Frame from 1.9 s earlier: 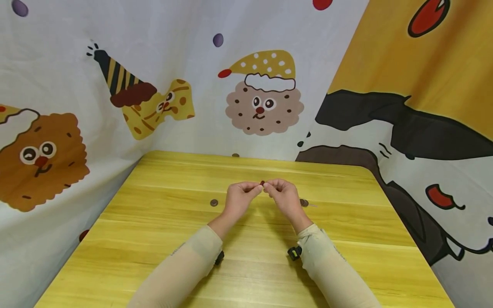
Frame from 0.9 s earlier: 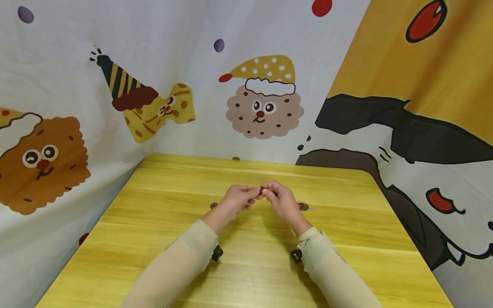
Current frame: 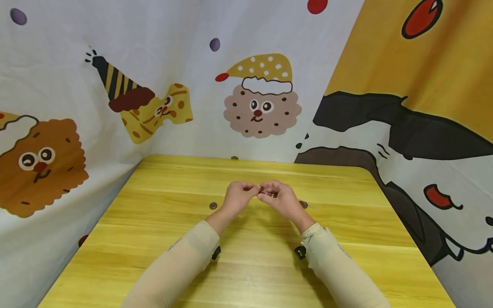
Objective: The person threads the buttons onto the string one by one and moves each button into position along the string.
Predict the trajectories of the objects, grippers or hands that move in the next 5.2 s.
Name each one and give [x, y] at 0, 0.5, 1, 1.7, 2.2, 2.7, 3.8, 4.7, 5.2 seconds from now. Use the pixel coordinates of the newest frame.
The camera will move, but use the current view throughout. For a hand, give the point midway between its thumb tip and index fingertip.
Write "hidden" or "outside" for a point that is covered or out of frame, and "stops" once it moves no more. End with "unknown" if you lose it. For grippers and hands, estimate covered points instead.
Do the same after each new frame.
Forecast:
red button: [261, 190] [264, 192] [276, 194] [294, 205] [293, 205] [293, 206] [292, 205] hidden hidden
thin pale string: hidden [258, 191] [265, 192] [272, 197] [272, 197] [271, 198] [271, 201] [258, 192] [258, 192]
left hand: [260, 188] [258, 188] [255, 189] [254, 191] [253, 191] [254, 192] [254, 193] [257, 191] [243, 189]
right hand: [260, 192] [263, 193] [277, 196] [295, 206] [293, 206] [292, 207] [290, 204] [261, 194] [261, 196]

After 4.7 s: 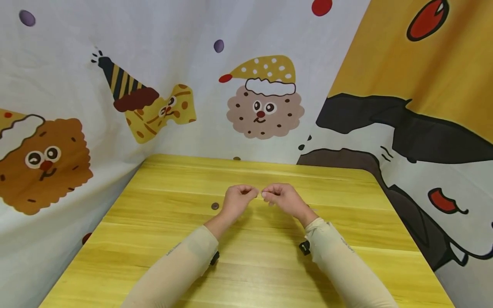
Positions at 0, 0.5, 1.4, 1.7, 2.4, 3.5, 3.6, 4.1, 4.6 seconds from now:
brown button: [215, 205] [215, 205] [215, 205] [214, 204] [216, 202] [214, 199] [218, 196] [237, 179] [256, 183]
left hand: [260, 192] [245, 189] [218, 207] [217, 207] [219, 204] [216, 202] [216, 199] [239, 181] [257, 186]

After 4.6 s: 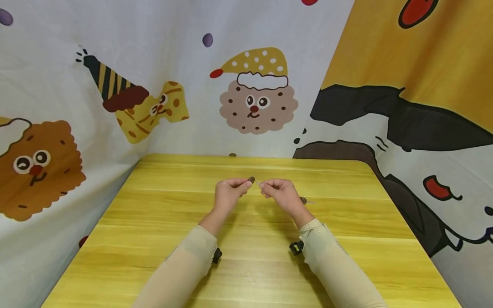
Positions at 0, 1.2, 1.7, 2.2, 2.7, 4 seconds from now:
brown button: [251, 180] [255, 183] [257, 184] [259, 187] [258, 187] [259, 191]
left hand: [252, 182] [256, 186] [258, 188] [260, 190] [256, 186] [260, 192]

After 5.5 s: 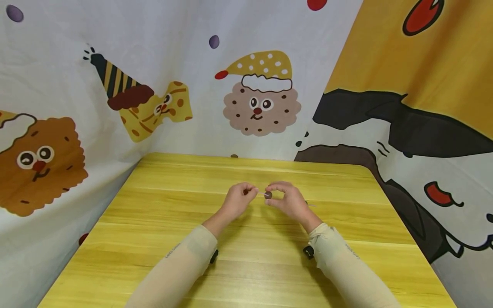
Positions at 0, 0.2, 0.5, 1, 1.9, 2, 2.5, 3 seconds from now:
brown button: [268, 195] [272, 196] [277, 196] [286, 197] [291, 202] [291, 203] stops
left hand: [259, 192] [258, 192] [257, 192] [256, 193] [248, 190] stops
right hand: [266, 197] [271, 198] [275, 199] [284, 199] [290, 205] [290, 205] [289, 208] [301, 201]

